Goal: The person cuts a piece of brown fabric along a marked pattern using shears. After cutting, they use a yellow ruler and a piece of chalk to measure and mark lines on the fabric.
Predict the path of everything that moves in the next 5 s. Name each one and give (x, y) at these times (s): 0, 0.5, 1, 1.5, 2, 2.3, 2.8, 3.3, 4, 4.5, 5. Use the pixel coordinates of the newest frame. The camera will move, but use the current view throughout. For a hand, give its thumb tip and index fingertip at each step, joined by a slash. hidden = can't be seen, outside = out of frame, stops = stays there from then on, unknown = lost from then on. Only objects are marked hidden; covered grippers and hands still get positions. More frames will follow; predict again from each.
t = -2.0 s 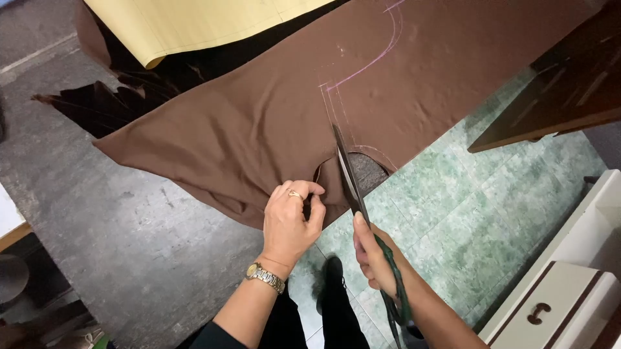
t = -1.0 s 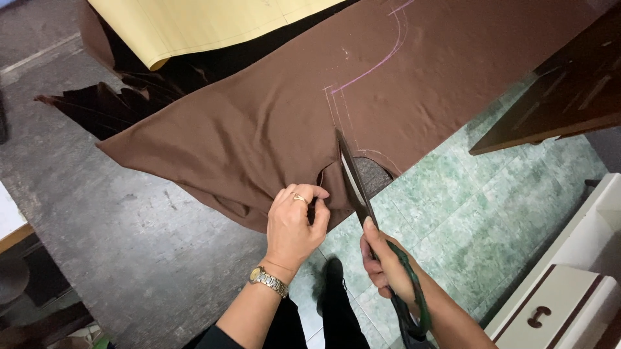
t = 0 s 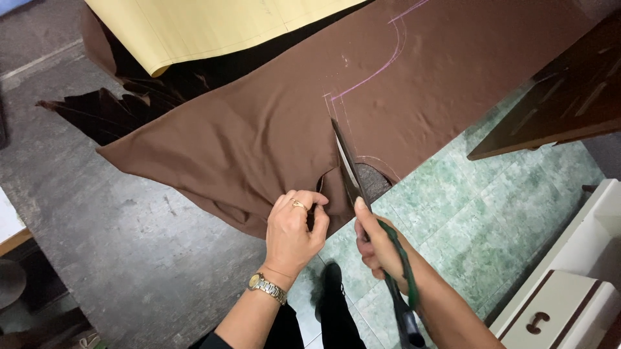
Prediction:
green-handled shears: (365, 206) (357, 185) (356, 180) (360, 180) (516, 155) (592, 90) outside outside outside outside outside
chalk-marked brown fabric: (391, 101) (391, 99) (392, 100) (393, 100) (395, 99) (427, 77) stops
left hand: (317, 205)/(323, 207) (318, 205)/(324, 207) (317, 204)/(324, 208) (317, 206)/(324, 207) (338, 201)/(336, 190) (340, 193)/(336, 194) (371, 101)/(359, 86) (459, 16)/(448, 4) outside outside outside
right hand: (356, 197)/(358, 235) (350, 176)/(351, 213) (349, 169)/(350, 206) (354, 168)/(357, 207) (517, 154)/(522, 185) (588, 90)/(595, 117) outside/(588, 13) outside outside outside outside

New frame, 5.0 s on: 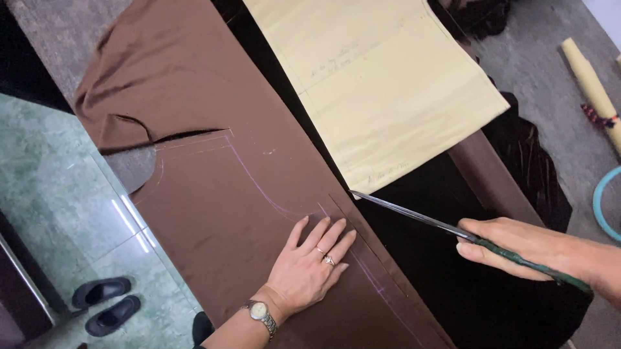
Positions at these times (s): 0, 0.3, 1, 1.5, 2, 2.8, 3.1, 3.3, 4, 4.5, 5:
green-handled shears: (462, 234) (456, 210) (449, 183) (453, 183) (480, 205) (413, 253) (547, 348) outside (497, 322) outside outside
thin brown fabric strip: (390, 264) (390, 264) (390, 264) (390, 264) (390, 264) (388, 248) (474, 324) outside hidden hidden hidden
dark velvet fabric with brown backing: (441, 242) (441, 242) (441, 242) (441, 242) (441, 242) (441, 242) (441, 242) (441, 242) (441, 242) (441, 242) (446, 212)
right hand: (457, 251)/(482, 256) (453, 227)/(476, 229) (447, 203)/(466, 193) (443, 203)/(467, 191) (466, 225)/(489, 217) (406, 276)/(416, 266) outside outside outside/(505, 332) outside (610, 250)/outside

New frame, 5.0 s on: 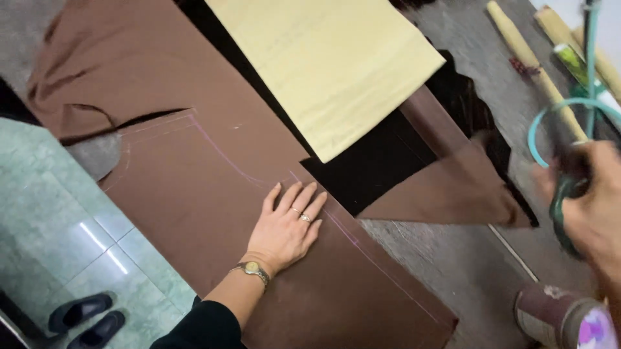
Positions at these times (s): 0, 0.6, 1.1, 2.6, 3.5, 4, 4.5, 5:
green-handled shears: (580, 155) (483, 268) (400, 159) (391, 125) (393, 126) (392, 125) (394, 124) (395, 131)
dark velvet fabric with brown backing: (408, 165) (372, 163) stops
right hand: (539, 172)/(565, 161) (493, 282)/(489, 259) (404, 172)/(423, 172) (395, 138)/(408, 126) (398, 137)/(409, 126) (396, 137)/(409, 123) (395, 135)/(410, 120) (395, 146)/(410, 133)

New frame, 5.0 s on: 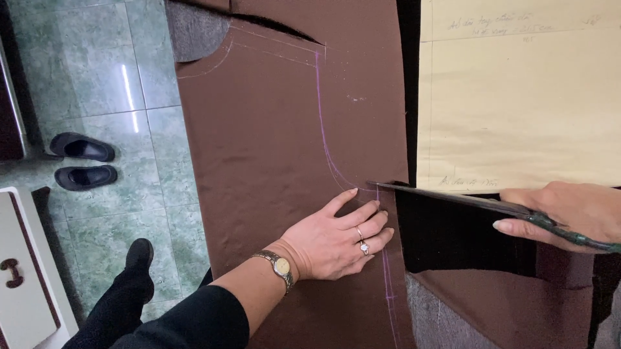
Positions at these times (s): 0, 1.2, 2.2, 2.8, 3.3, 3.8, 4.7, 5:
green-handled shears: (510, 209) (481, 227) (465, 249) (460, 251) (462, 250) (452, 249) (443, 255) (437, 260)
left hand: (373, 258)/(390, 232) (371, 258)/(389, 231) (328, 201)/(345, 169) (310, 141)/(318, 82) stops
right hand: (499, 226)/(524, 222) (475, 243)/(499, 253) (449, 261)/(475, 273) (445, 263)/(462, 277) (448, 267)/(447, 280) (437, 263)/(456, 275) (426, 264)/(453, 287) (423, 271)/(440, 289)

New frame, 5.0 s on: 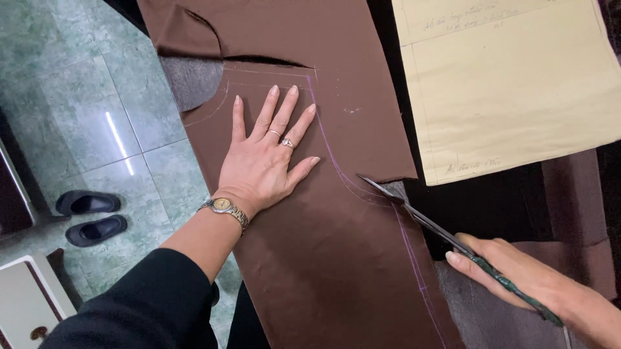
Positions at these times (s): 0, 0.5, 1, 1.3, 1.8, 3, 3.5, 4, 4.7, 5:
green-handled shears: (459, 245) (440, 249) (432, 255) (432, 256) (414, 251) (396, 242) (385, 242) (375, 235) (364, 214) (362, 215)
left hand: (318, 159)/(315, 106) (317, 158)/(314, 105) (317, 158)/(314, 105) (319, 155)/(315, 104) (319, 154)/(315, 101) (319, 152)/(314, 99) (316, 154)/(311, 99) (316, 154)/(305, 97) stops
right hand: (448, 259)/(468, 272) (427, 257)/(445, 275) (420, 262)/(439, 281) (419, 263)/(438, 285) (401, 257)/(419, 278) (380, 243)/(398, 269) (367, 241)/(387, 267) (358, 230)/(378, 266) (345, 208)/(357, 241) (343, 207)/(357, 245)

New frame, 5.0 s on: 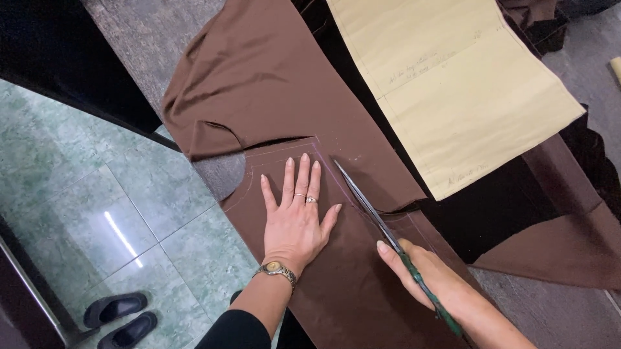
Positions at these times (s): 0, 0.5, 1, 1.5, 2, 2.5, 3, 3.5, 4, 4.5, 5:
green-handled shears: (396, 245) (394, 245) (380, 232) (379, 231) (372, 227) (373, 226) (381, 225) outside (480, 300) (401, 209) (412, 200)
left hand: (340, 206)/(317, 163) (339, 207)/(316, 164) (337, 207)/(313, 163) (338, 208)/(313, 164) (338, 207)/(313, 163) (338, 207)/(314, 163) (339, 207)/(316, 164) (346, 206)/(322, 162) (342, 200)/(319, 159) (310, 172)/(311, 141) (309, 170)/(313, 143)
right hand: (379, 243)/(400, 273) (377, 245)/(407, 269) (363, 230)/(383, 261) (363, 232)/(380, 260) (356, 225)/(366, 254) (356, 222)/(366, 251) (362, 219)/(388, 247) outside (466, 312)/(482, 330) (393, 219)/(410, 241) (404, 210)/(415, 226)

